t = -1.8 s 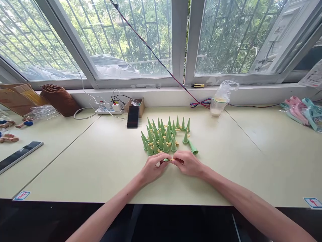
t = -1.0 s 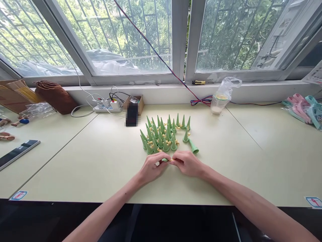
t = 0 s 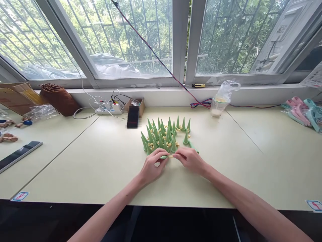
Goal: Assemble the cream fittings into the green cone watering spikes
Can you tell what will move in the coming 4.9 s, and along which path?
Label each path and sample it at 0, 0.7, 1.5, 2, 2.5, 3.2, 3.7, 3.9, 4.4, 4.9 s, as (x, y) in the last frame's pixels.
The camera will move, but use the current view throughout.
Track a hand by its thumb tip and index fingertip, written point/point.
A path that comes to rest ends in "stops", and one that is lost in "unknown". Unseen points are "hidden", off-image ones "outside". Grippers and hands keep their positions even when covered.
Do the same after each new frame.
green cone watering spike: (164, 157) (166, 157) (165, 152) (164, 149) (164, 149) (164, 149) hidden hidden hidden hidden
green cone watering spike: (193, 149) (193, 149) (195, 143) (186, 148) (182, 150) (171, 159) (167, 154) stops
left hand: (167, 159)/(171, 157) (165, 156)/(166, 154) (165, 154)/(164, 152) (165, 158)/(164, 162) (168, 160)/(172, 158) (173, 165)/(174, 157) (170, 162)/(172, 154) (171, 162)/(173, 152) (171, 161)/(174, 152) (171, 161)/(173, 155)
right hand: (173, 155)/(176, 160) (189, 140)/(194, 145) (195, 141)/(198, 144) (187, 144)/(189, 146) (183, 147)/(185, 150) (173, 160)/(173, 160) (180, 149)/(179, 147) (181, 148)/(178, 144) (179, 155)/(179, 154) (179, 153)/(180, 155)

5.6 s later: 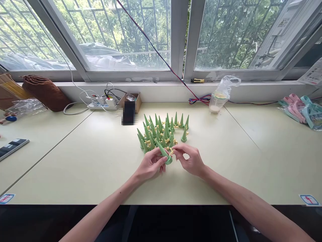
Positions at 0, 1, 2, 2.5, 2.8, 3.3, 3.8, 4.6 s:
cream fitting: (172, 152) (170, 153) (170, 153) (171, 154) (170, 152) (171, 154) (171, 154) (170, 158)
right hand: (176, 151)/(172, 151) (173, 153)/(172, 153) (172, 154)/(173, 156) (172, 154)/(175, 160) (170, 154)/(169, 151) (171, 155)/(172, 159) (169, 156)/(172, 160) (170, 156)/(174, 162)

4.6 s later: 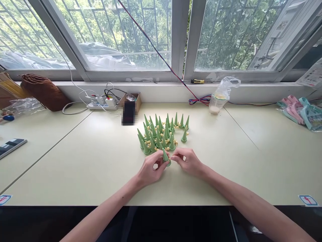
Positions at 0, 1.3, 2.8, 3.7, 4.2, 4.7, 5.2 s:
green cone watering spike: (166, 157) (162, 155) (168, 164) (178, 149) (179, 140) stops
cream fitting: (171, 159) (170, 156) (172, 158) (185, 143) (185, 144) (185, 143) (184, 141)
left hand: (168, 162)/(170, 159) (166, 159)/(167, 153) (164, 163)/(173, 160) (178, 144)/(174, 152) (177, 145)/(176, 152) (176, 145)/(176, 153) (178, 144)/(177, 149)
right hand: (171, 157)/(175, 163) (172, 158)/(168, 157) (169, 161)/(176, 165) (186, 142)/(183, 147) (182, 145)/(183, 150) (182, 145)/(185, 152) (183, 145)/(184, 142)

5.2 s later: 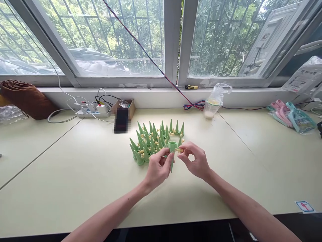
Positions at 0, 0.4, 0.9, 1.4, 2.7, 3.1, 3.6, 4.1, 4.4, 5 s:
green cone watering spike: (173, 151) (173, 153) (176, 153) (180, 158) (175, 155) (174, 153) (173, 153) (172, 159) stops
cream fitting: (180, 150) (179, 151) (182, 151) hidden (180, 154) (180, 155) (180, 155) (177, 154) (177, 155) (178, 157)
left hand: (174, 154)/(173, 159) (176, 153)/(174, 158) (177, 159)/(177, 164) (176, 162)/(181, 165) (178, 156)/(178, 163) (177, 157)/(178, 162) (175, 156)/(172, 145) (172, 152)/(174, 147) stops
right hand: (179, 154)/(180, 151) (180, 154)/(179, 155) (182, 148)/(185, 158) (180, 149)/(189, 160) (180, 152)/(183, 162) (179, 149)/(185, 161) (179, 148)/(184, 161) (177, 153)/(184, 164) (175, 156)/(179, 164) (176, 157)/(182, 165)

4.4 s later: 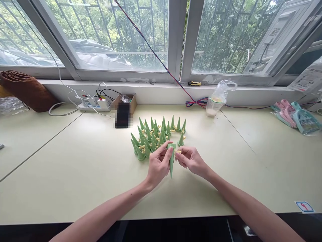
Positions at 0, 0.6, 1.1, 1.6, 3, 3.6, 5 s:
left hand: (174, 148)/(175, 143) (175, 148)/(177, 143) (176, 149)/(177, 143) (175, 148)/(176, 144) (177, 148)/(182, 150) (177, 148)/(184, 149) (180, 154)/(185, 146)

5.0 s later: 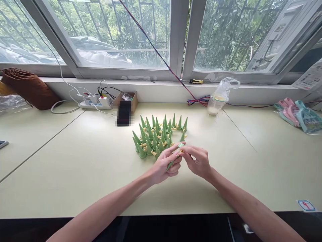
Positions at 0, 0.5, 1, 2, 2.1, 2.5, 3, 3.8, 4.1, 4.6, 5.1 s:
green cone watering spike: (175, 158) (175, 157) (171, 151) (176, 153) (174, 152) (171, 148) (169, 147) (169, 147) (170, 147) stops
cream fitting: (181, 153) (181, 151) (176, 146) (182, 151) (181, 150) (177, 145) (175, 143) (176, 144) (177, 144) stops
left hand: (181, 152)/(186, 144) (180, 149)/(185, 143) (174, 146)/(171, 141) (179, 153)/(175, 147) (177, 152)/(174, 146) (174, 148)/(172, 141) (173, 147)/(171, 140) (174, 148)/(171, 141) (175, 149)/(172, 141) (177, 151)/(174, 142) (177, 152)/(174, 143)
right hand: (183, 152)/(179, 156) (182, 151)/(179, 151) (178, 147)/(176, 143) (182, 152)/(181, 151) (180, 149)/(181, 150) (180, 144)/(180, 146) (185, 142)/(181, 142) (182, 145)/(180, 144) (180, 147)/(179, 145) stops

